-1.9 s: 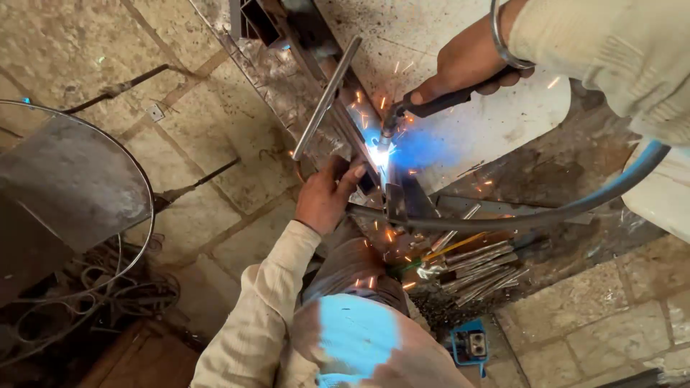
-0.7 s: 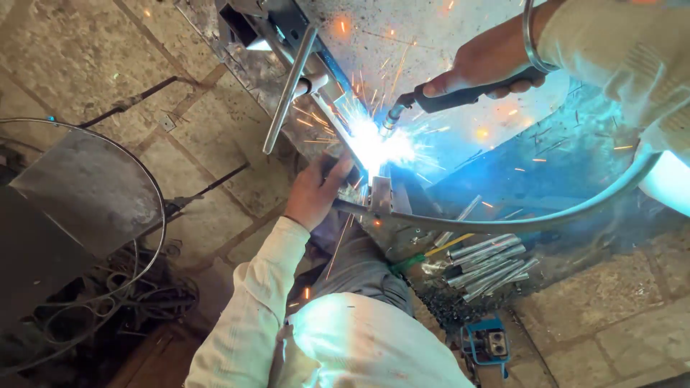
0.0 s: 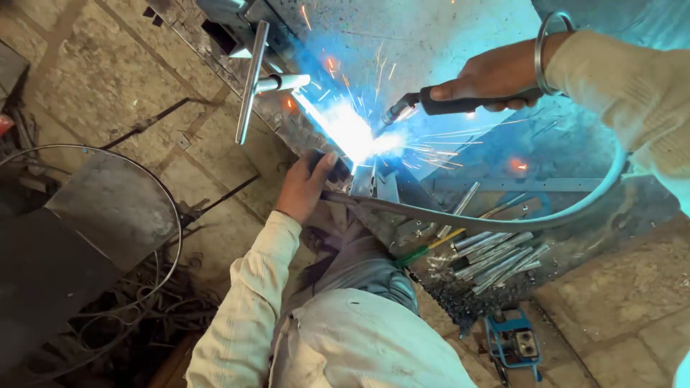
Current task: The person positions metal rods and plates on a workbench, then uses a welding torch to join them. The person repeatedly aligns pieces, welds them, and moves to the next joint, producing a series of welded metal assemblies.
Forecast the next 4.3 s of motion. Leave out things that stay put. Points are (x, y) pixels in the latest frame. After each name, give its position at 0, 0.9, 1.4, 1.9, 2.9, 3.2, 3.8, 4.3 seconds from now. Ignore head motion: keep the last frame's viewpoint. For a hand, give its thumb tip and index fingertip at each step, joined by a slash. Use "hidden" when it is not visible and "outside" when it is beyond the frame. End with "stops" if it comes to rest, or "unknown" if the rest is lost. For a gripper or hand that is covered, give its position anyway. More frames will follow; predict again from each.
black welding torch with cable: (446, 103) (471, 144) (470, 156) (470, 162) (464, 182) (459, 185) (452, 199) (447, 200)
right hand: (431, 97)/(487, 116) (463, 133)/(489, 162) (468, 149)/(498, 179) (468, 154)/(487, 184) (468, 180)/(475, 203) (463, 186)/(467, 204) (458, 203)/(463, 221) (449, 207)/(455, 220)

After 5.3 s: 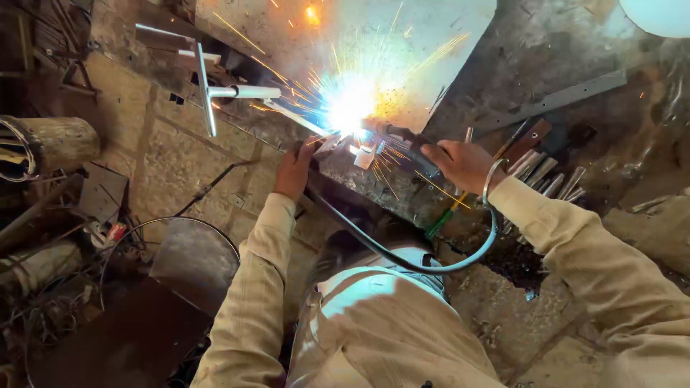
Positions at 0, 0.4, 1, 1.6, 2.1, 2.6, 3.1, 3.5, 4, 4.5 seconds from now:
black welding torch with cable: (426, 148) (427, 151) (427, 155) (426, 156) (424, 160) (424, 161) (423, 163) (429, 163) (491, 262) (340, 237)
left hand: (308, 142)/(310, 149) (309, 140)/(316, 155) (309, 140)/(317, 155) (310, 140)/(317, 155) (312, 139)/(315, 158) (312, 139)/(314, 157) (312, 139)/(314, 158) (313, 139)/(319, 149) (268, 177)/(269, 177) (318, 199)/(316, 174)
right hand: (425, 148)/(445, 164) (428, 155)/(446, 170) (426, 158)/(444, 172) (426, 162)/(442, 174) (423, 167)/(437, 177) (423, 168)/(436, 177) (422, 167)/(439, 178) (432, 160)/(439, 168) (508, 270)/(464, 248) (344, 242)/(331, 241)

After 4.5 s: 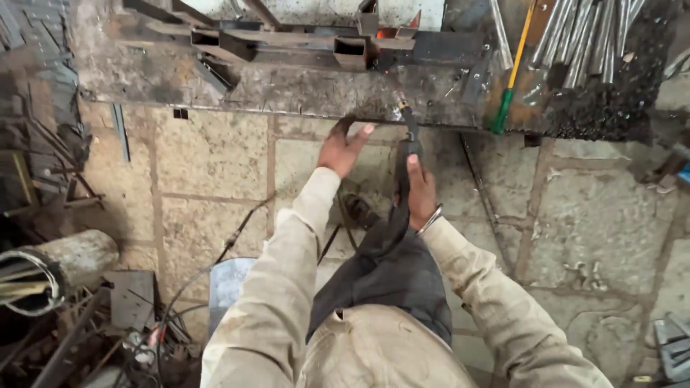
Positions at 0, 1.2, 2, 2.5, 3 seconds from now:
black welding torch with cable: (409, 156) (401, 129) stops
left hand: (367, 128)/(351, 116) (388, 123)/(354, 115) stops
right hand: (418, 156)/(399, 170) (405, 124)/(394, 140) (402, 125)/(389, 141) stops

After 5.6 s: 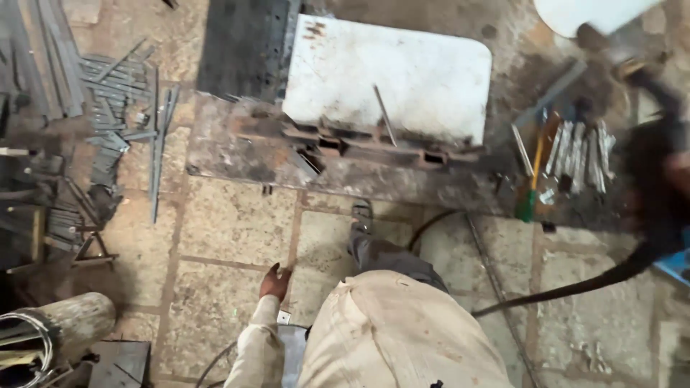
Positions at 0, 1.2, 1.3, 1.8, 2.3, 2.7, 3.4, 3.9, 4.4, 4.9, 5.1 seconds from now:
black welding torch with cable: (658, 151) (279, 42) (291, 64) (278, 61) stops
short shiny steel rod: (522, 150) (522, 150) (522, 150) (522, 150) (522, 150) (521, 147) (446, 164) (215, 96) (163, 75) (150, 69) (224, 64)
small dark metal spacer plate: (307, 162) (307, 162) (307, 162) (307, 162) (307, 162) (307, 162) (307, 162) (307, 162) (315, 163) (292, 204) (267, 240)
left hand: (290, 268)/(275, 262) (183, 218)/(177, 218) (188, 232)/(181, 231) (179, 229)/(169, 231) (223, 205)/(207, 198) (223, 209)/(205, 203) (253, 133)/(251, 124) (213, 100)/(227, 110) (151, 63)/(176, 71) (141, 55)/(172, 73) (229, 55)/(244, 63)
right hand: (689, 166)/(652, 180) (291, 64)/(301, 63) (288, 74)/(302, 65) (221, 126)/(228, 110) (503, 193)/(506, 193) (516, 157)/(531, 154) (456, 164)/(457, 159) (285, 184)/(295, 187) (306, 170)/(315, 158) (285, 199)/(306, 198) (264, 239)/(278, 238)

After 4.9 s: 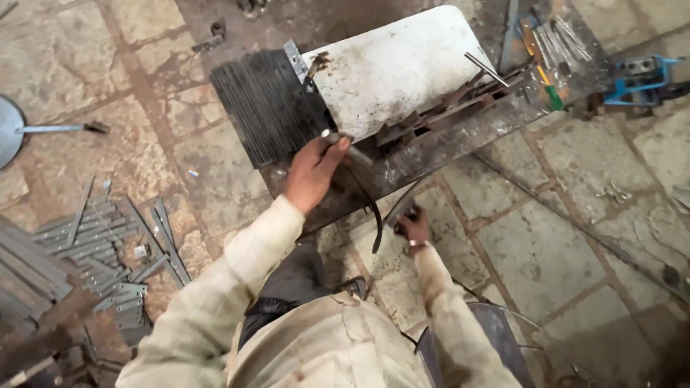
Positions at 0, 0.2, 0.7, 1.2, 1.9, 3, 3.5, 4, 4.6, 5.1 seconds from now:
black welding torch with cable: (317, 108) (317, 108) (317, 108) (317, 108) (317, 108) (317, 108) (306, 103) (313, 143) (368, 230) (374, 196)
short shiny steel rod: (345, 148) (375, 114) (401, 90) (427, 125) (420, 128) (414, 133) (406, 136) (408, 131) (412, 127) hidden
small dark metal spacer plate: (406, 216) (409, 258) (375, 276) (360, 275) (415, 165) (422, 107) (424, 141) (423, 134) (427, 125) (431, 127)
left hand: (343, 138)/(345, 146) (382, 103)/(374, 107) (406, 94)/(400, 94) (430, 128)/(422, 127) (419, 135)/(416, 131) (406, 128)/(414, 132) (406, 137)/(405, 139) (408, 132)/(405, 131) (410, 136)/(410, 124) (413, 138)/(415, 124)
right hand: (399, 215)/(412, 203) (408, 258)/(413, 251) (376, 276)/(380, 275) (360, 274)/(366, 275) (407, 171)/(428, 162) (413, 116)/(436, 114) (303, 116)/(318, 110) (304, 145)/(330, 132) (360, 225)/(363, 228) (376, 186)/(366, 194)

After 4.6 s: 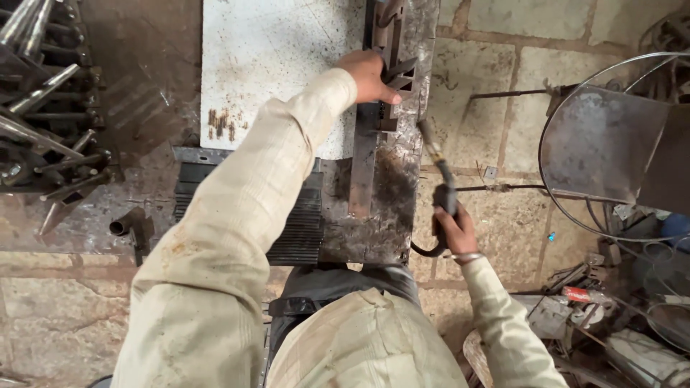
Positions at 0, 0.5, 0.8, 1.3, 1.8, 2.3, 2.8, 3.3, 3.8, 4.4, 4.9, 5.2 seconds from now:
black welding torch with cable: (445, 199) (418, 174) (412, 166) (411, 165) (409, 165) (410, 166) (475, 239) (405, 232) (281, 131) (302, 120) (306, 116) (307, 115)
left hand: (398, 104)/(375, 85) (401, 99)/(381, 81) (402, 98)/(381, 80) (400, 97)/(381, 79) (399, 98)/(382, 80) (401, 100)/(384, 78) (357, 125)/(351, 116) (417, 274)/(391, 273) (268, 97)/(279, 130) (301, 86)/(303, 113) (307, 80)/(304, 108) (308, 81)/(304, 108)
right hand: (441, 211)/(440, 204) (417, 173)/(413, 182) (413, 166)/(409, 177) (412, 163)/(407, 173) (407, 166)/(406, 185) (409, 169)/(411, 175) (476, 247)/(465, 241) (410, 268)/(425, 243) (237, 149)/(269, 137) (267, 121)/(293, 121) (274, 119)/(296, 120) (277, 119)/(297, 119)

